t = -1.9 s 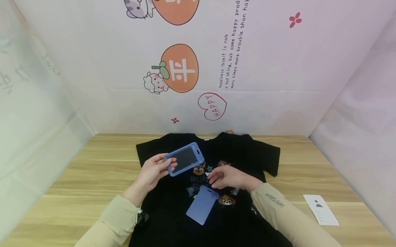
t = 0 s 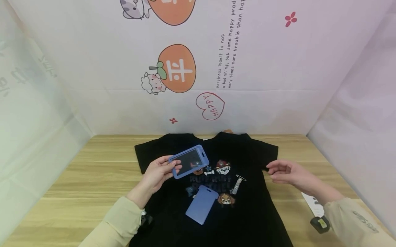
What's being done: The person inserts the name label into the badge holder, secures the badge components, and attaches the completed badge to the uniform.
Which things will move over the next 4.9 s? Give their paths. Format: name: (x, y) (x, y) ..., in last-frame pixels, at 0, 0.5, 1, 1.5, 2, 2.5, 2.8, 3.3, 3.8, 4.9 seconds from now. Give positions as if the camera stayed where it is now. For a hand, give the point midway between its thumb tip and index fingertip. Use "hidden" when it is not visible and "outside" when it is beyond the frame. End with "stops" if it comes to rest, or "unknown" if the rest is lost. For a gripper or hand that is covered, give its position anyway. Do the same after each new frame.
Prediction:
blue badge holder frame with clear window: (189, 161) (190, 163) (190, 164) (191, 164) (193, 165) stops
white printed name card: (315, 205) (315, 205) (315, 205) (315, 205) (315, 205) (320, 208) (320, 208) (322, 210) (321, 212) (302, 188)
right hand: (274, 172) (301, 177) unknown

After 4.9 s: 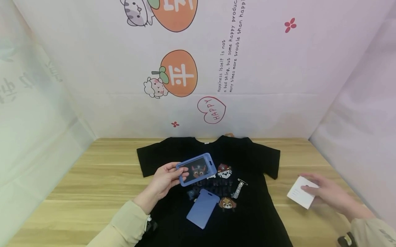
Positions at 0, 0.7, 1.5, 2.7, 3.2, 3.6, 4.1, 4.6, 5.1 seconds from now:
blue badge holder frame with clear window: (197, 169) (202, 170) (206, 172) stops
white printed name card: (303, 192) (266, 176) (239, 165) (226, 162) (222, 168) (220, 170) (223, 174) (222, 171) (222, 169)
left hand: (187, 167) (193, 168) (198, 168) (200, 169) stops
right hand: (302, 181) (272, 166) (250, 157) (239, 156) (237, 165) (239, 170) (237, 167) (235, 163) (235, 162)

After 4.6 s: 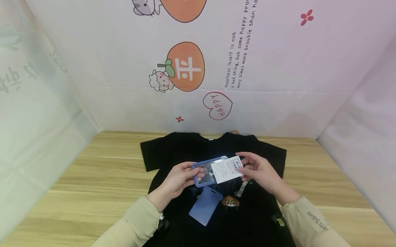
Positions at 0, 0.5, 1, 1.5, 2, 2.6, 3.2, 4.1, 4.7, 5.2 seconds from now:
blue badge holder frame with clear window: (211, 172) (213, 171) (214, 172) (215, 172) (215, 174) (215, 173) (213, 174) (188, 168) (173, 167) (172, 168)
white printed name card: (227, 169) (227, 168) (223, 168) (219, 169) (214, 172) (211, 173) (210, 175) (185, 168) (170, 168) (169, 169)
left hand: (204, 167) (206, 167) (205, 167) (206, 167) (207, 168) (205, 167) (204, 169) (178, 164) (163, 164) (162, 165)
right hand: (241, 162) (241, 161) (237, 161) (233, 162) (228, 166) (225, 166) (226, 165) (222, 174) (216, 183) (212, 187)

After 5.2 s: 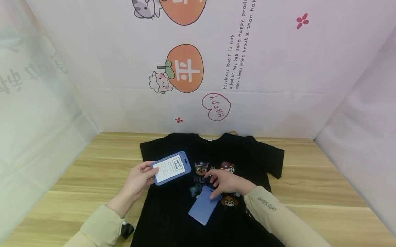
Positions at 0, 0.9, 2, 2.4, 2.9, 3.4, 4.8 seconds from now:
blue badge holder frame with clear window: (171, 168) (175, 168) (175, 169) (180, 170) (187, 170) (198, 169) (205, 171)
solid blue badge back cover: (205, 205) (204, 209) (203, 209) (209, 203) (218, 189) (228, 173) (233, 164)
white printed name card: (169, 169) (173, 169) (173, 170) (177, 170) (185, 170) (194, 170) (201, 171)
left hand: (162, 165) (166, 165) (166, 166) (170, 167) (178, 166) (189, 166) (196, 166)
right hand: (211, 187) (206, 197) (208, 197) (215, 188) (228, 175) (239, 164) (246, 155)

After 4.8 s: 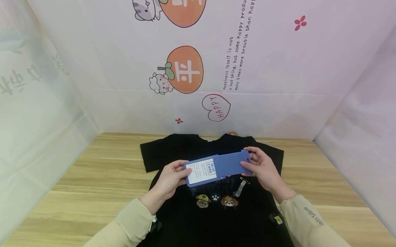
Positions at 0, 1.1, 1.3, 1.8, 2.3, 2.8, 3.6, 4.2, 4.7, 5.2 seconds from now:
solid blue badge back cover: (233, 164) (230, 165) (228, 166) (224, 169) (223, 170) (219, 171) (215, 172) (212, 173) (212, 173) (209, 171)
white printed name card: (201, 171) (201, 172) (201, 173) (199, 173) (198, 174) (196, 175) (194, 176) hidden hidden hidden
right hand: (245, 155) (243, 158) (241, 159) (238, 160) (239, 160) (234, 162) (230, 163) (226, 164) (228, 162) (245, 155)

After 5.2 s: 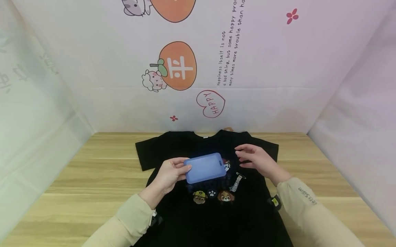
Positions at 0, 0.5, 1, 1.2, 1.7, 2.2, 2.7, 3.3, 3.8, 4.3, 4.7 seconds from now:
blue badge holder frame with clear window: (205, 168) (200, 168) (195, 168) (191, 169) (186, 170) (190, 167) (195, 167) (198, 167) (202, 168) (205, 167) (206, 167)
solid blue badge back cover: (205, 168) (200, 168) (195, 168) (191, 169) (186, 170) (190, 167) (195, 167) (198, 167) (202, 168) (205, 167) (206, 167)
metal badge clip with clear strap: (237, 182) (237, 182) (237, 182) (237, 182) (237, 184) (236, 182) (235, 180) (235, 169) (231, 165) (230, 160) (227, 160)
left hand: (195, 163) (191, 163) (185, 164) (182, 164) (176, 165) (180, 164) (185, 163) (189, 164) (193, 164) (196, 164) (197, 163)
right hand: (240, 151) (245, 159) (242, 169) (241, 171) (239, 175) (238, 178) (236, 174) (238, 163) (239, 157) (235, 153) (232, 153)

